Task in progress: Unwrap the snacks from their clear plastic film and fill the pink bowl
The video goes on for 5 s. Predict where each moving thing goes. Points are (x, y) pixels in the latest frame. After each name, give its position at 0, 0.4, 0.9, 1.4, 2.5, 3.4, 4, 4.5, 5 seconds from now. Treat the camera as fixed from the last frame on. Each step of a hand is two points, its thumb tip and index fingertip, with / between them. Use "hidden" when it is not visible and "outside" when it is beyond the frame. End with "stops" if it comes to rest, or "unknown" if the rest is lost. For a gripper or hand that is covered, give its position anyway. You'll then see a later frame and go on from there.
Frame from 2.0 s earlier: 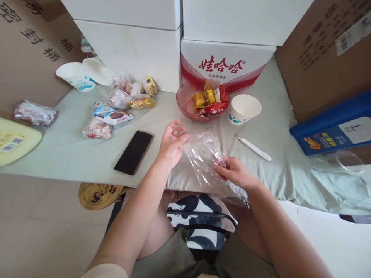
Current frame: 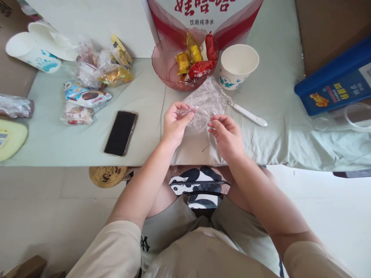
clear plastic film: (205, 104) (200, 103) (198, 97) (183, 98) (201, 123) (190, 121) (197, 124) (197, 121) (200, 117)
left hand: (196, 111)/(185, 111) (188, 105)/(178, 105) (185, 104)/(176, 104) (163, 93)/(162, 98) (194, 117)/(189, 111) (178, 98)/(174, 106) (182, 102)/(177, 106) (181, 98)/(178, 105) (180, 113)/(181, 100)
right hand: (211, 120)/(213, 120) (211, 117)/(222, 119) (201, 118)/(203, 114) (201, 125)/(202, 130) (209, 116)/(212, 112) (223, 107)/(221, 114) (219, 109)/(221, 115) (217, 112)/(214, 111) (216, 116)/(220, 118)

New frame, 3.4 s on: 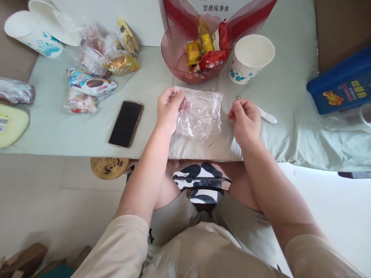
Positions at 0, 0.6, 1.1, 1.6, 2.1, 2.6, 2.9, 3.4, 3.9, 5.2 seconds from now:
clear plastic film: (199, 113) (207, 117) (207, 114) (209, 109) (208, 111) (212, 106) (218, 107) (216, 115) (213, 115) (212, 106)
left hand: (188, 88)/(183, 96) (193, 93)/(186, 97) (192, 88)/(188, 96) (190, 105)/(191, 91) (194, 111)/(192, 88) (199, 114)/(193, 89) (201, 109)/(199, 93) (209, 110)/(207, 102) (207, 112)/(205, 104) (199, 109)/(192, 94)
right hand: (235, 99)/(232, 108) (231, 101)/(232, 108) (229, 104)/(225, 104) (226, 109)/(229, 111) (236, 110)/(246, 104) (213, 123)/(212, 123) (209, 125)/(209, 126) (203, 132)/(198, 129) (217, 113)/(220, 119) (223, 109)/(228, 110)

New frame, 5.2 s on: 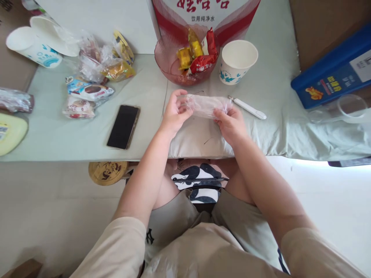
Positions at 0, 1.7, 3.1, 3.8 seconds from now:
yellow snack packet: (119, 71) (119, 71) (177, 114) (171, 116)
clear plastic snack wrapping film: (117, 69) (117, 69) (175, 100) (166, 106)
left hand: (193, 109)/(186, 96) (187, 104)/(190, 106) (142, 115)/(137, 109) (141, 117)/(124, 100)

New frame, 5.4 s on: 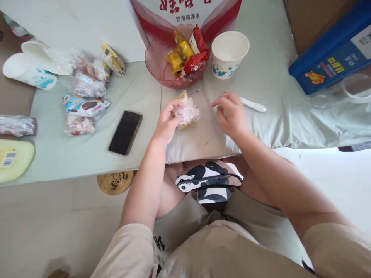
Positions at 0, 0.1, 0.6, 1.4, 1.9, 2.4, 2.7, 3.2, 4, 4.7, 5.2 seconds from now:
yellow snack packet: hidden (183, 109) (183, 105) (195, 117) (187, 117) (191, 119) (194, 122) (199, 110) (200, 114) (199, 123) (214, 107)
clear plastic snack wrapping film: hidden (186, 113) (186, 108) (196, 117) (188, 113) (189, 117) (192, 116) (196, 109) (197, 115) (198, 128) (171, 130)
white craft knife: (249, 103) (249, 103) (211, 108) (226, 102) stops
right hand: (218, 108)/(210, 108) (238, 100)/(236, 94) (215, 113)/(211, 118) (225, 106)/(224, 103) (202, 127)/(198, 109) (209, 123)/(201, 106) (208, 122)/(201, 119) (230, 101)/(227, 90) (216, 127)/(210, 122) (208, 129)/(194, 117) (210, 116)/(207, 99)

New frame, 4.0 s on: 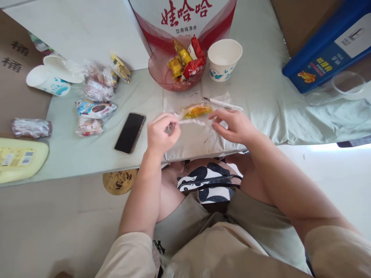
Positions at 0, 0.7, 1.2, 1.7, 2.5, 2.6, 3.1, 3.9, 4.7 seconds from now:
yellow snack packet: (197, 112) (197, 122) (212, 106) (174, 61) (177, 78) stops
clear plastic snack wrapping film: (193, 112) (198, 126) (187, 124) (189, 134) (187, 137) (184, 138) (197, 135) (197, 123) (214, 132)
left hand: (177, 125)/(178, 127) (188, 125)/(192, 119) (168, 111)/(172, 115) (171, 114)/(178, 117) (172, 116)/(178, 118) (173, 117)/(178, 113) (169, 105)/(170, 102) (183, 139)/(187, 144) (173, 119)/(176, 122)
right hand: (213, 125)/(207, 120) (206, 128)/(193, 116) (207, 115)/(204, 99) (176, 70)/(176, 62) (183, 121)/(177, 119) (198, 144)/(191, 138) (224, 150)/(217, 147) (236, 148)/(239, 149) (244, 128)/(246, 128)

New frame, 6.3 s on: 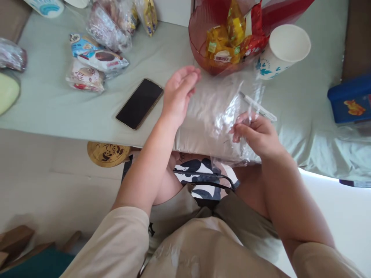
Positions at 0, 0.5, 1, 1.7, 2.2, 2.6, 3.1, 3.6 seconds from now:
clear plastic snack wrapping film: (232, 116) (236, 113) (233, 119) (237, 114) (242, 112) (235, 118) (241, 112) (248, 112)
left hand: (197, 78)/(202, 76) (225, 109)/(226, 108) (217, 89)/(217, 104) (230, 114)/(230, 109) (226, 109)/(228, 105) (224, 116)/(223, 109) (243, 123)/(238, 108) (230, 102)/(232, 102)
right hand: (232, 127)/(235, 128) (238, 121)/(239, 112) unknown

